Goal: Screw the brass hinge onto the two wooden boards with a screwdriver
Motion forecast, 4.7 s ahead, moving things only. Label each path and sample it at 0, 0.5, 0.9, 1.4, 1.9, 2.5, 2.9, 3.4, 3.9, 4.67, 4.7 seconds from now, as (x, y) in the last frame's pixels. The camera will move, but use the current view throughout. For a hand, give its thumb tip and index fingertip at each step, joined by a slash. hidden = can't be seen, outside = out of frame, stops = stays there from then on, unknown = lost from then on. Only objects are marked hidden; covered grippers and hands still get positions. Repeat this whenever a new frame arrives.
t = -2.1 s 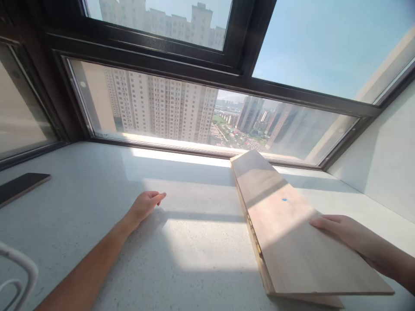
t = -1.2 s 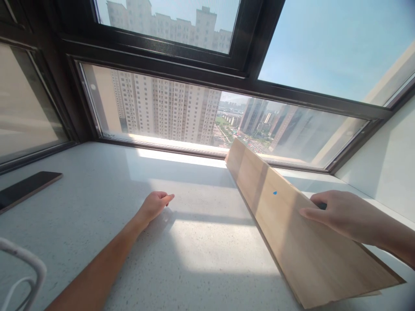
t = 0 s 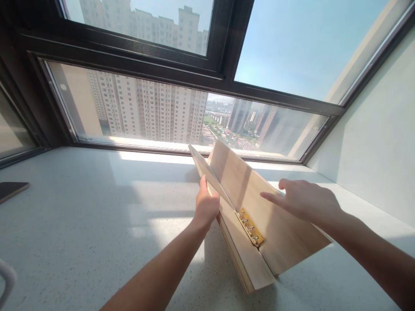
two wooden boards joined by a brass hinge: (250, 220) (252, 222) (251, 222) (250, 221) (250, 220) (246, 218) (235, 222) (219, 224) (206, 223) stops
left hand: (219, 195)/(206, 174) (217, 196)/(206, 175) (218, 197)/(207, 175) (216, 197)/(214, 178) (217, 198)/(221, 181) (207, 202)/(205, 185) (193, 205)/(191, 188) (174, 206)/(174, 190) (161, 205)/(164, 190) (166, 218)/(171, 208) (168, 224)/(175, 217)
right hand: (263, 193)/(281, 199) (271, 195)/(282, 210) (273, 195)/(279, 210) (270, 198)/(277, 208) (271, 196)/(278, 208) (279, 205)/(281, 219) (273, 217)/(276, 234) (257, 222)/(268, 240) (242, 223)/(260, 237) (239, 226)/(259, 239) (239, 225)/(259, 237)

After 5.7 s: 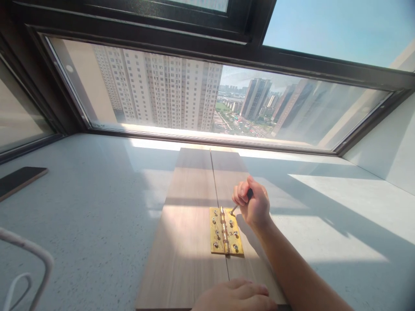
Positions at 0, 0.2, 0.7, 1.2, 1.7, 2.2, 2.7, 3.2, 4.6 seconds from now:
black-handled screwdriver: (243, 200) (239, 200) (239, 200) (241, 202) (241, 203) (231, 208) (231, 209) hidden hidden
left hand: outside/(274, 308) outside/(272, 308) outside outside outside outside outside outside outside
right hand: (246, 177)/(246, 197) (237, 191)/(237, 198) (236, 200)/(237, 205) (240, 194)/(248, 206) (240, 207)/(247, 212) (242, 210)/(247, 214) (247, 211)/(245, 216) (244, 210)/(245, 222) unknown

